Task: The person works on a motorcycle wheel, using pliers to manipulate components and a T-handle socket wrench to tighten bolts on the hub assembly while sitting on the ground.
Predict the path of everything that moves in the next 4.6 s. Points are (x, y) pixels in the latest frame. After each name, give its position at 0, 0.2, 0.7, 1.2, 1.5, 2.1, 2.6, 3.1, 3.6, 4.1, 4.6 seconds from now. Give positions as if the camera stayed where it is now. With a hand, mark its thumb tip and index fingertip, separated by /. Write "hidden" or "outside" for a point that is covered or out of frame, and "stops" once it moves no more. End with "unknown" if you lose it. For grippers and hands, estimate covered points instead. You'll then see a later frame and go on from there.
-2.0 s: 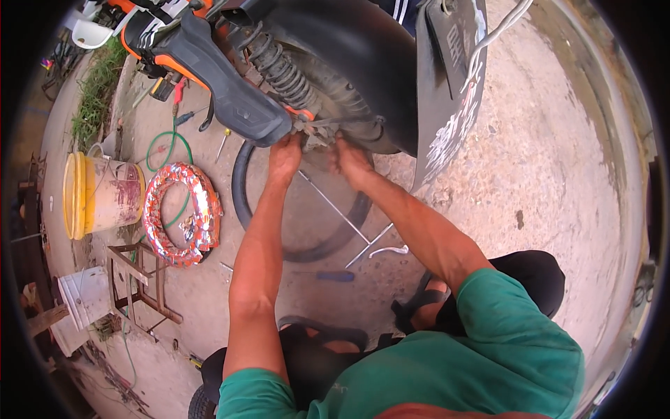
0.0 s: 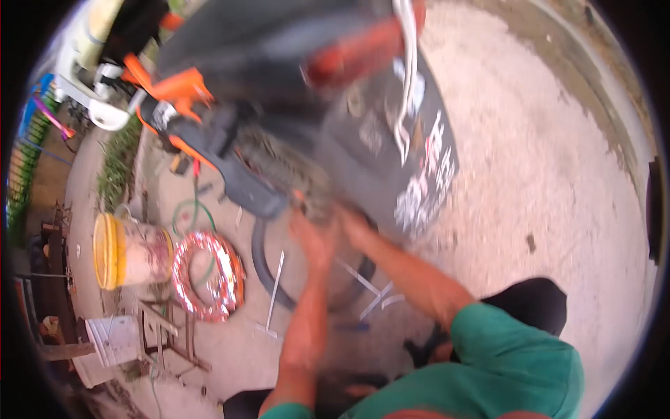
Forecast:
left hand: (335, 211)/(302, 197) (325, 206)/(292, 198) (330, 210)/(301, 198) (330, 210)/(300, 201) (331, 212)/(304, 200) (330, 214)/(303, 201) (329, 213)/(304, 200) (329, 212)/(304, 201) (329, 211)/(305, 203) (329, 210)/(308, 199) (302, 247)/(290, 227)
right hand: (334, 199)/(331, 198) (329, 198)/(326, 195) (342, 200)/(336, 204) (346, 201)/(340, 205) (350, 199)/(342, 198) (350, 196)/(340, 202) (346, 199)/(341, 193) (347, 197)/(339, 194) (347, 200)/(338, 199) (357, 198)/(345, 202) (337, 230)/(338, 236)

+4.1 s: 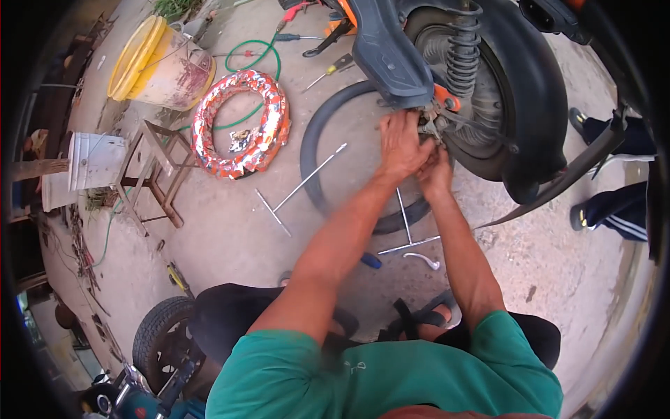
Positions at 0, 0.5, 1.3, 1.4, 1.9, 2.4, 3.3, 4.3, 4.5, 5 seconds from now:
yellow-handled pliers: hidden hidden (288, 338) (285, 342) (286, 299) (291, 205) (419, 182) (430, 177) (426, 178) (428, 183)
left hand: (427, 139)/(417, 114) (378, 154)/(377, 127) (284, 350)/(285, 356) (289, 353)/(290, 360) (295, 232)/(293, 223) (294, 221)/(283, 216) (434, 166)/(425, 163) (438, 161)/(433, 159) (441, 162)/(440, 155) (441, 148)/(446, 152)
right hand: (441, 146)/(426, 141) (402, 159)/(398, 165) (372, 163)/(373, 171) (364, 167)/(366, 174) (349, 205)/(354, 204) (420, 232)/(424, 222) (426, 204)/(424, 197) (440, 203)/(433, 198) (428, 205)/(430, 202) (437, 197)/(446, 181)

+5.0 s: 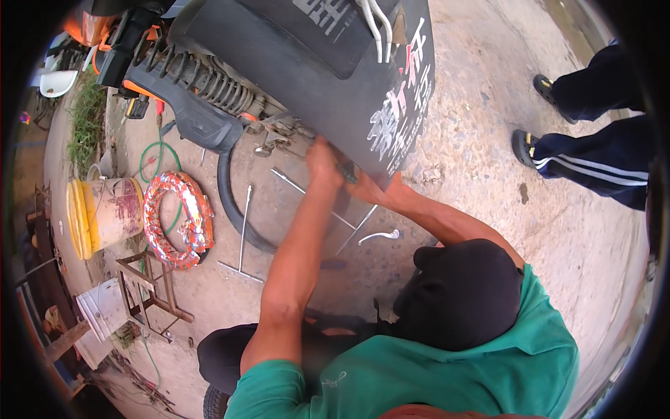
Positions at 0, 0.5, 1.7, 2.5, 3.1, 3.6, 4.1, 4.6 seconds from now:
yellow-handled pliers: (341, 166) (334, 159) (340, 153) (341, 154) (337, 163) (336, 162) (338, 156) (347, 185)
left hand: (325, 130)/(334, 129) (322, 133)/(329, 135) (329, 134)/(335, 134) (328, 130)/(334, 133) (328, 128)/(333, 137) (322, 129)/(330, 138) (327, 130)/(331, 134) (294, 165)/(278, 158)
right hand: (349, 175)/(348, 155) (350, 168)/(339, 187) (350, 186)/(349, 165) (350, 189)/(360, 157) (345, 197)/(347, 187) (353, 175)/(350, 177) (349, 187)/(362, 152) (358, 201)/(364, 175)

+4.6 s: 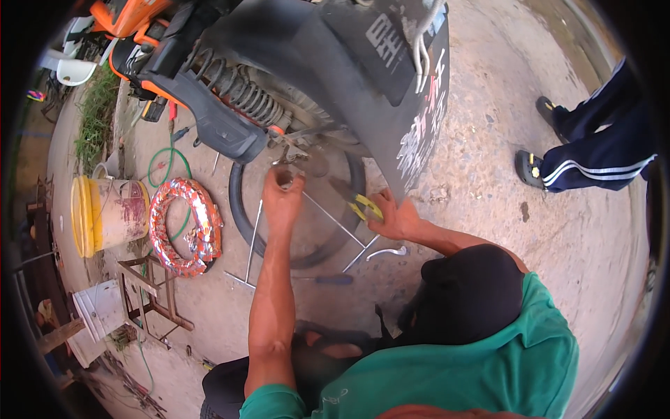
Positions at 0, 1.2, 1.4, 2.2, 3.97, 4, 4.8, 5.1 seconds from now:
yellow-handled pliers: (358, 202) hidden hidden hidden (346, 218) stops
left hand: (308, 180)/(292, 173) (318, 148)/(286, 142) (314, 151)/(282, 144) (314, 150)/(291, 141) stops
right hand: (369, 218)/(375, 193) (328, 141)/(320, 143) (326, 146)/(317, 149) (321, 149)/(312, 153) (333, 142)/(324, 145) (333, 142)/(324, 144) (324, 144)/(316, 147) (336, 139)/(324, 144)

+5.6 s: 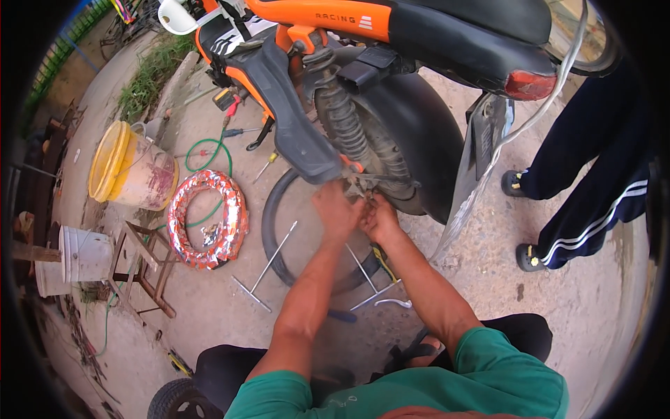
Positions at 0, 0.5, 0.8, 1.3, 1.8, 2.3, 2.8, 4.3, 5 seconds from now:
right hand: (373, 196)/(366, 196) (382, 191)/(371, 191) (386, 191)/(377, 192) (372, 197)/(365, 196) (373, 196)/(365, 194) (376, 194)/(367, 193) (374, 194)/(364, 193) (383, 193)/(376, 194) (380, 193)/(373, 194)

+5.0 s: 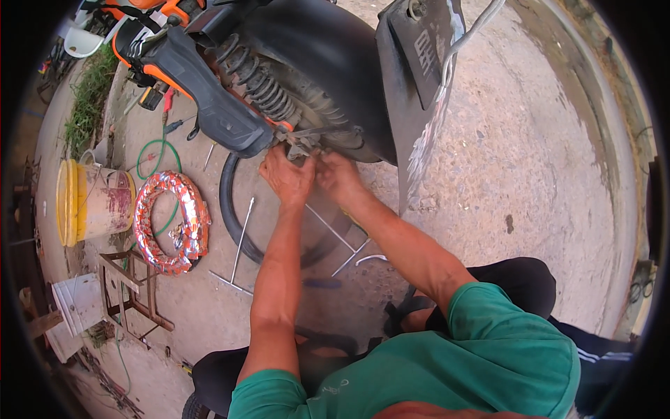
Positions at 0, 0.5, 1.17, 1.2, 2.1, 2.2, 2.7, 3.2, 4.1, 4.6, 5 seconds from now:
left hand: (314, 153)/(286, 144) (317, 153)/(289, 141) (310, 157)/(282, 144) (308, 158)/(281, 144) (286, 140)/(289, 139) (287, 141)/(289, 140) (290, 143)/(288, 133) (297, 139)/(293, 129) (295, 135)/(292, 124) (303, 135)/(299, 125) (293, 123)/(294, 118)
right hand: (329, 147)/(322, 150) (329, 150)/(321, 156) (324, 147)/(316, 151) (322, 147)/(313, 150) (329, 145)/(324, 153) (326, 144)/(322, 153) (321, 145)/(318, 149) (327, 146)/(324, 156) (329, 144)/(329, 154) (330, 153)/(324, 157) (349, 168)/(346, 167)

